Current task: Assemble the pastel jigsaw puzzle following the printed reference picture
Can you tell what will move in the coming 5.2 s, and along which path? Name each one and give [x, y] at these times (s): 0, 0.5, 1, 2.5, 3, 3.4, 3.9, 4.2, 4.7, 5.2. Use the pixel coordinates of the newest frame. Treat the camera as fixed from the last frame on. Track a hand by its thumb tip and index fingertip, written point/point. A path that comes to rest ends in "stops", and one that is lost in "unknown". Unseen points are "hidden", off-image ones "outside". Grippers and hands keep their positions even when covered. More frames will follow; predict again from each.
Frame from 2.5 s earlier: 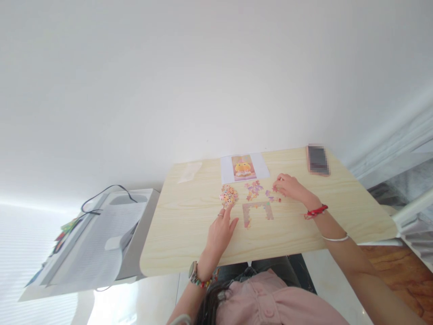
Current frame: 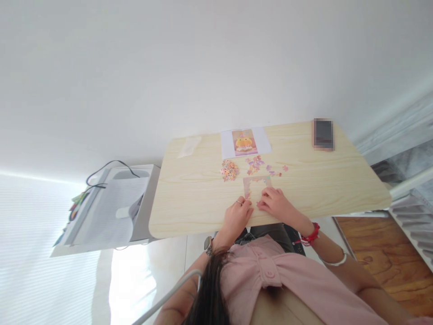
pink jigsaw piece: [258, 207] [258, 205] [281, 170] [284, 169] [285, 168] hidden hidden hidden hidden hidden
pink jigsaw piece: hidden hidden hidden hidden hidden hidden hidden hidden [266, 165] [272, 196]
left hand: [251, 210]/[251, 207] [256, 208]/[256, 205] [247, 193]/[248, 188] [236, 183]/[236, 180] [237, 182]/[238, 177] [234, 181]/[235, 175] [235, 181]/[236, 174] [234, 181]/[236, 175] [239, 185]/[239, 180] [258, 201]/[259, 196]
right hand: [259, 205]/[263, 205] [259, 205]/[261, 206] [283, 170]/[284, 172] [285, 164]/[281, 164] [292, 168]/[287, 168] [281, 167]/[277, 166] [279, 165]/[275, 163] [254, 159]/[253, 162] [266, 165]/[266, 167] [275, 193]/[275, 195]

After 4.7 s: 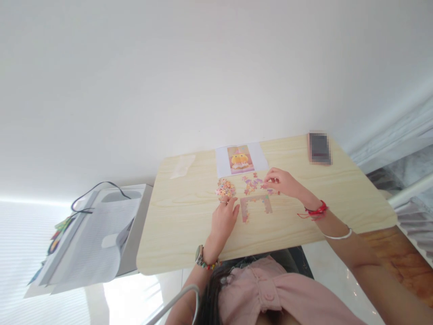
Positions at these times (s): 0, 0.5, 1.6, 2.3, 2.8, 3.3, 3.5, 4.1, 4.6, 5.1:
pink jigsaw piece: [265, 183] [273, 216] stops
pink jigsaw piece: hidden hidden hidden hidden hidden [284, 185] [284, 185] [282, 188] [270, 212] [280, 191]
left hand: [237, 207]/[237, 200] [258, 224]/[258, 217] [265, 222]/[266, 216] [267, 223]/[268, 218] [267, 223]/[269, 216] [242, 218]/[242, 208] [233, 216]/[233, 207] [233, 213]/[234, 205] [237, 218]/[238, 209] [239, 217]/[240, 209]
right hand: [264, 184]/[264, 186] [275, 214]/[276, 216] [271, 216]/[271, 216] [273, 217]/[271, 218] [274, 218]/[270, 218] [294, 192]/[289, 189] [288, 190]/[284, 184] [284, 188]/[284, 189] [272, 214]/[271, 215] [284, 191]/[283, 192]

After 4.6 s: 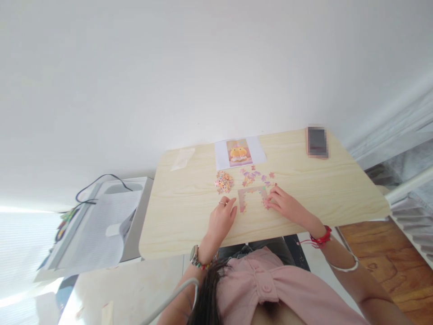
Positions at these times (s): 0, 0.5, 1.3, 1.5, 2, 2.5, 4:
pink jigsaw piece: [266, 202] [277, 183] hidden hidden hidden hidden hidden
dark pink jigsaw piece: hidden hidden hidden hidden hidden [253, 168] [257, 212]
left hand: [235, 208]/[235, 200] [236, 207]/[237, 200] [228, 200]/[229, 193] [228, 201]/[230, 193] [228, 201]/[229, 193] [226, 198]/[228, 192] [237, 208]/[239, 201]
right hand: [268, 204]/[267, 205] [281, 183]/[280, 184] [278, 185]/[275, 186] [277, 185]/[276, 187] [267, 183]/[262, 183] [260, 170]/[255, 169] [259, 216]/[260, 210]

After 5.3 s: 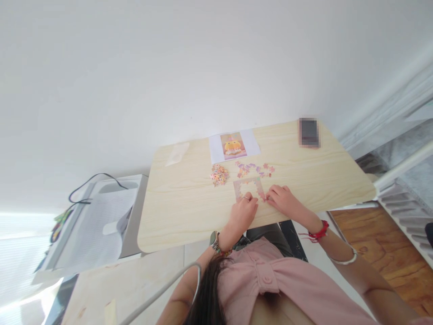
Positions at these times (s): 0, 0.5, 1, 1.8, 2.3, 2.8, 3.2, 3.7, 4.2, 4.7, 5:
dark pink jigsaw piece: [265, 200] [262, 199] [262, 199] [271, 165] hidden hidden hidden hidden hidden hidden hidden
pink and orange jigsaw piece: hidden hidden hidden hidden hidden hidden [246, 168] [263, 194] [262, 199] stops
left hand: [256, 205]/[256, 202] [259, 209]/[261, 203] [259, 210]/[260, 207] [234, 189]/[236, 185] [228, 189]/[229, 185] [226, 191]/[227, 187] [228, 192]/[228, 187] [246, 204]/[246, 199] [259, 211]/[260, 205] [260, 211]/[263, 201] [260, 211]/[263, 201]
right hand: [267, 200]/[268, 200] [265, 200]/[264, 200] [265, 200]/[265, 199] [271, 164]/[271, 166] [262, 167]/[259, 168] [247, 172]/[247, 172] [247, 173]/[247, 172] [264, 194]/[265, 193] [265, 198]/[264, 199] stops

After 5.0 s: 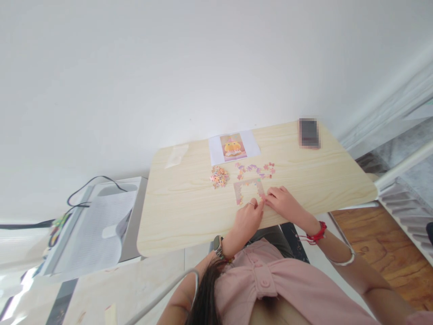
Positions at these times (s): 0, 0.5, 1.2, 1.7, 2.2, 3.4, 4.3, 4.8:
pink and yellow jigsaw piece: hidden hidden hidden hidden [242, 169] [249, 208] [239, 206] [239, 206]
left hand: [261, 213]/[264, 203] [257, 209]/[261, 198] [257, 208]/[262, 202] [239, 197]/[242, 188] [224, 197]/[226, 189] [242, 216]/[242, 214] [237, 214]/[239, 208] [237, 215]/[240, 208]
right hand: [266, 201]/[266, 201] [269, 197]/[267, 198] [264, 198]/[262, 201] [251, 173]/[248, 176] [245, 172]/[246, 172] [251, 208]/[252, 207] [242, 205]/[244, 205] [242, 206]/[244, 208]

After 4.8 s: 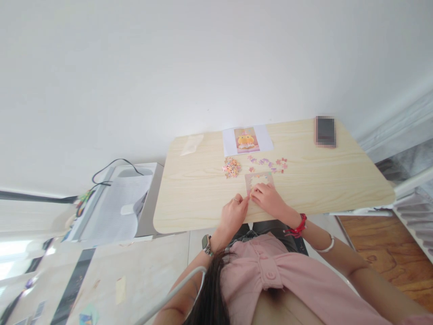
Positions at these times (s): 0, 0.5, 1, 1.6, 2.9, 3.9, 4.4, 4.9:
pink and orange jigsaw piece: [252, 170] [252, 170] [252, 170] [252, 170] [256, 189] [254, 198] [249, 199] [250, 200]
left hand: [246, 205]/[249, 199] [249, 199]/[249, 191] [248, 198]/[248, 192] [248, 200]/[246, 188] [239, 197]/[238, 188] [246, 205]/[247, 199] [246, 206]/[249, 199] [247, 207]/[251, 198]
right hand: [252, 196]/[253, 199] [258, 195]/[254, 191] [271, 188]/[266, 177] [268, 175]/[263, 174] [257, 190]/[257, 189] [256, 201]/[259, 199] [251, 200]/[253, 200] [252, 200]/[252, 198]

